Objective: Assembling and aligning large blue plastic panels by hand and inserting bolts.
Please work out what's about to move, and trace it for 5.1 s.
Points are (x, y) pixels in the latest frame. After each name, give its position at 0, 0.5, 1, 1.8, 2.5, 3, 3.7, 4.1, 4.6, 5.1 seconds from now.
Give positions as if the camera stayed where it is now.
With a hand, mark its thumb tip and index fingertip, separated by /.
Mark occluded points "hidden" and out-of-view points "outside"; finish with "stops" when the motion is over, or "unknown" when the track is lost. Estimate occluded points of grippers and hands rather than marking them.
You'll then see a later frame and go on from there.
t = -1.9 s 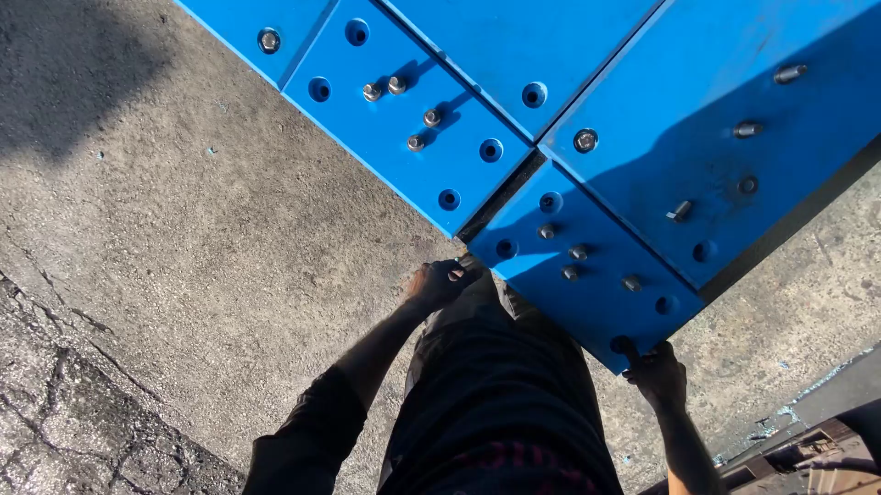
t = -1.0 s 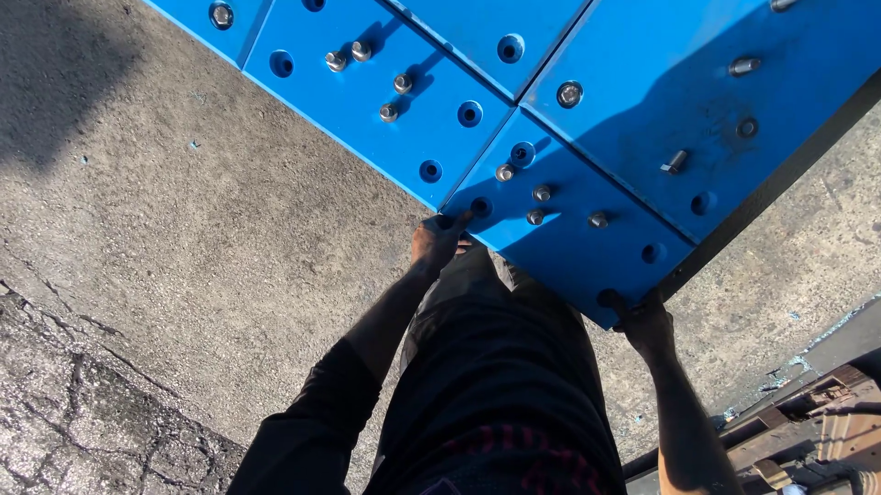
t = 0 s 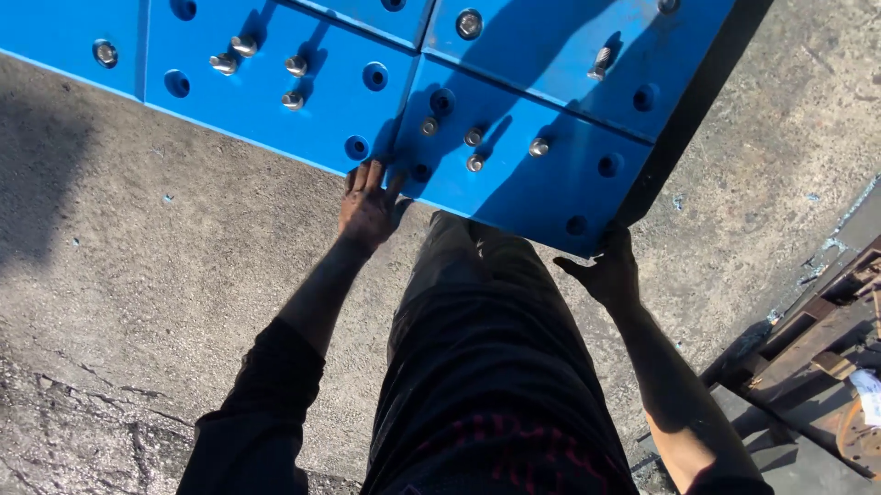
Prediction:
small blue plastic panel: (518, 155) (506, 159) (506, 163) (512, 155) (504, 174) (524, 211) (524, 206) (517, 202) (494, 219) (515, 201)
left hand: (410, 202)/(405, 167) (399, 194)/(413, 171) (402, 195)/(415, 170) (409, 187)/(417, 157) (418, 211)/(425, 190) (460, 279)/(460, 255) (437, 260)/(423, 219) (445, 277)/(416, 235) (466, 303)/(461, 274) (538, 286)/(533, 278)
right hand: (558, 257)/(604, 218) (551, 256)/(596, 227) (547, 257)/(592, 230) (577, 245)/(580, 238) (558, 274)/(569, 293) (506, 261)/(498, 251) (528, 256)/(521, 248) (534, 242)/(523, 239) (572, 244)/(549, 254) (561, 291)/(563, 290)

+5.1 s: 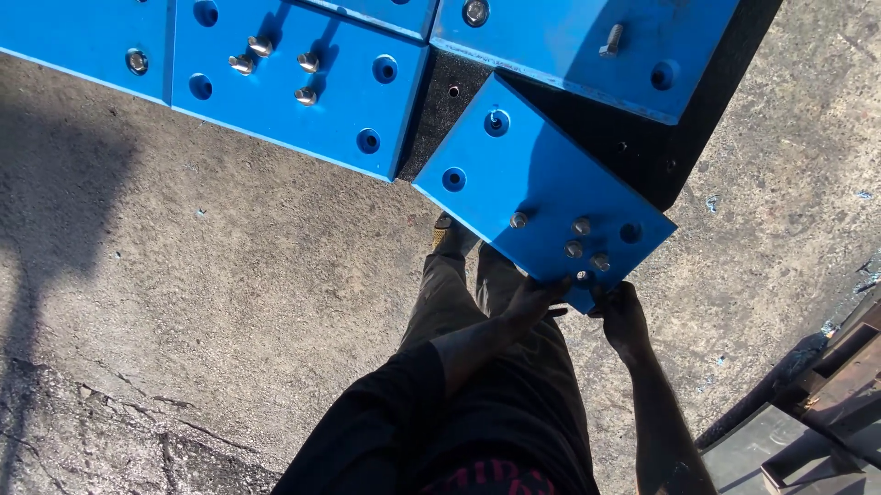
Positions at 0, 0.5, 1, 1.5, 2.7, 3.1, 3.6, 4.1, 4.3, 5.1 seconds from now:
small blue plastic panel: (542, 194) (521, 167) (515, 170) (520, 167) (517, 161) (521, 149) (530, 158) (532, 151) (540, 145) (546, 143)
left hand: (568, 281)/(565, 274) (460, 197)/(455, 220) (445, 115)/(444, 99) (439, 162)/(423, 148) (424, 205)/(440, 184) (429, 193)/(445, 174) (430, 194)/(447, 177) (406, 194)/(420, 179) (402, 192)/(419, 174) (403, 197)/(412, 172)
right hand: (596, 287)/(600, 285) (601, 242)/(622, 246) (597, 242)/(618, 244) (594, 252)/(621, 260) (600, 238)/(628, 247) (601, 229)/(634, 239) (601, 237)/(634, 226) (574, 232)/(611, 226) (574, 226)/(606, 214) (575, 226)/(583, 223)

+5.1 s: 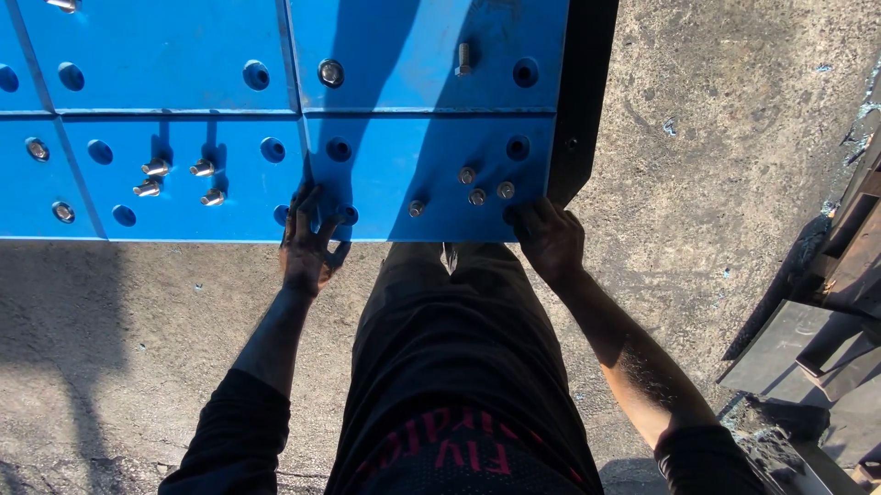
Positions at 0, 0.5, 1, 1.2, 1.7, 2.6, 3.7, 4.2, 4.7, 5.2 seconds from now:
small blue plastic panel: (429, 179) (442, 192) stops
steel bolt with washer: (505, 190) (505, 190) (512, 187) (550, 194) (531, 198) (564, 200) (568, 208) (569, 213) (570, 217) (578, 211)
steel bolt with washer: (416, 208) (416, 208) (416, 208) (416, 208) (416, 208) (416, 208) (461, 211) (417, 204) (378, 208) (369, 205)
left hand: (347, 241)/(345, 215) (374, 245)/(360, 225) (409, 234)/(399, 216) (397, 239)/(388, 225) (398, 242)/(390, 229) (397, 232)/(391, 218) (475, 227)/(474, 200) (440, 205)/(433, 196) (402, 208)/(369, 163) (397, 201)/(374, 154)
right hand: (511, 218)/(517, 213) (535, 266)/(543, 269) (503, 188)/(510, 173) (539, 193)/(549, 183) (546, 204)/(545, 182) (566, 196)/(582, 196) (567, 205)/(590, 199) (570, 212)/(591, 213) (572, 223)/(583, 214) (596, 225)/(597, 207)

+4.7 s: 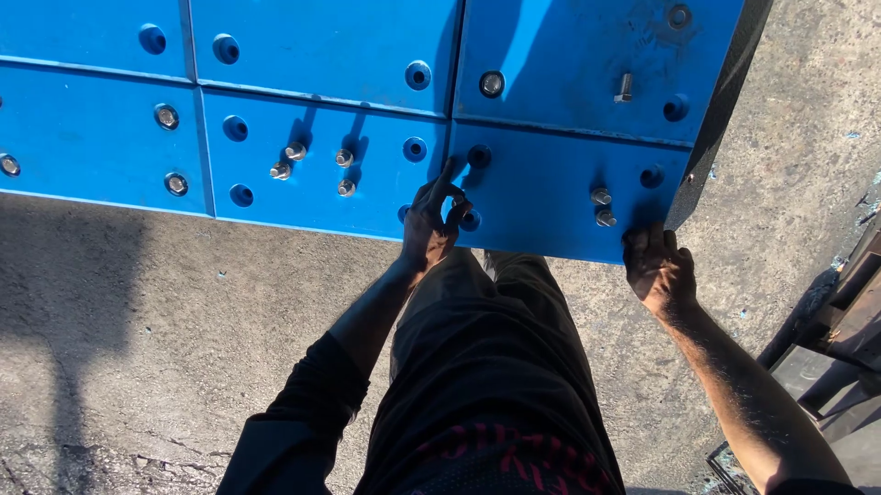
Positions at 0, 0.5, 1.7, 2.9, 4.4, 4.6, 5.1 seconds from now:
steel bolt with washer: (463, 202) (456, 198) (456, 198) (434, 229) (443, 163) (459, 155) (497, 142)
steel bolt with washer: (606, 217) (606, 217) (606, 217) (606, 217) (606, 217) (610, 241) (685, 210)
left hand: (469, 207)/(449, 158) (468, 200)/(456, 151) (466, 198)/(465, 181) (467, 250)/(460, 211) (447, 161)/(446, 156) (458, 156)/(460, 146) (480, 142)/(474, 132)
right hand: (627, 245)/(639, 237) (646, 251)/(649, 234) (643, 232)/(662, 224) (626, 239)/(636, 238) unknown

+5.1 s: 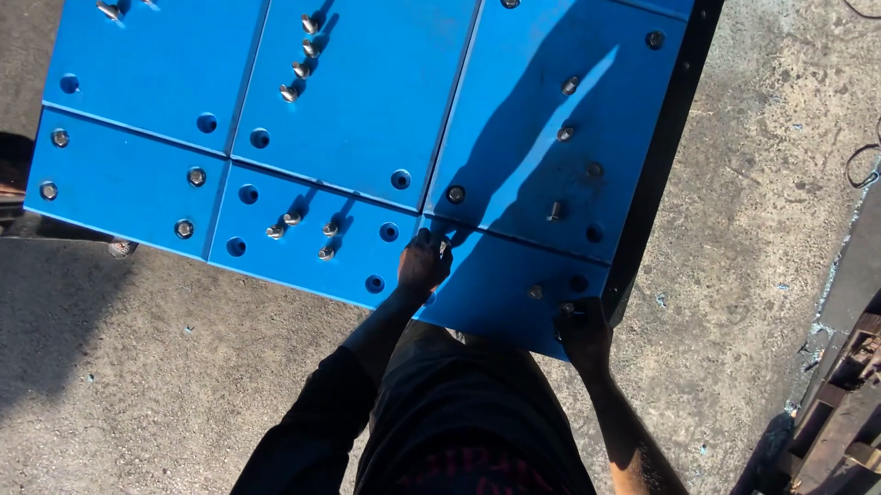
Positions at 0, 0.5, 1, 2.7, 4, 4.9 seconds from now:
steel bolt with washer: (442, 245) (436, 232) (428, 229) (467, 224) (474, 221) (475, 216)
steel bolt with washer: (567, 309) (589, 284) (617, 252) (625, 270) (635, 254) (616, 231)
left hand: (447, 245)/(444, 237) (443, 228)/(433, 229) (437, 228)/(432, 224) (445, 220)/(459, 213) (480, 224)/(475, 219) (480, 219)/(475, 213)
right hand: (560, 305)/(572, 302) (578, 292)/(587, 291) (587, 272)/(592, 272) (617, 279)/(626, 276) (628, 265)/(640, 257) (620, 242)/(621, 237)

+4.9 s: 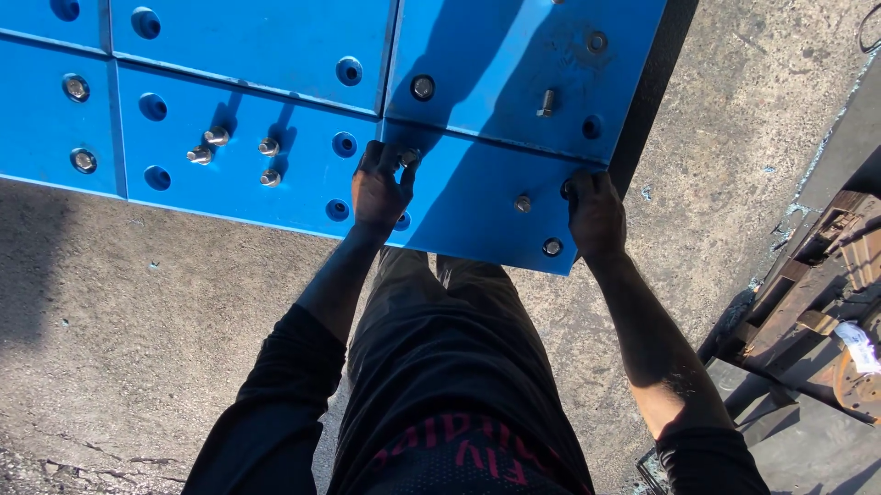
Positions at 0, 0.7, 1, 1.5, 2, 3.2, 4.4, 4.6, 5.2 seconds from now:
steel bolt with washer: (407, 158) (411, 157) (410, 155) (417, 157) (416, 158) (419, 155) (418, 149) (416, 147) (416, 140)
steel bolt with washer: (570, 188) (573, 190) (572, 189) (580, 191) (582, 192) (583, 189) (578, 185) (578, 182) (577, 172)
left hand: (414, 161)/(408, 155) (415, 162)/(409, 152) (414, 162)/(408, 150) (422, 165)/(412, 150) (422, 165)/(412, 151) (423, 161)/(418, 151) (424, 167)/(430, 156) (421, 162)/(420, 152) (423, 153)/(421, 142)
right hand: (570, 190)/(572, 184) (566, 199)/(581, 186) (563, 194)/(584, 183) (573, 208)/(590, 187) (574, 189)/(600, 185) (574, 191)/(594, 189) (559, 183)/(576, 186) (529, 184)/(545, 183) (524, 196)/(532, 184)

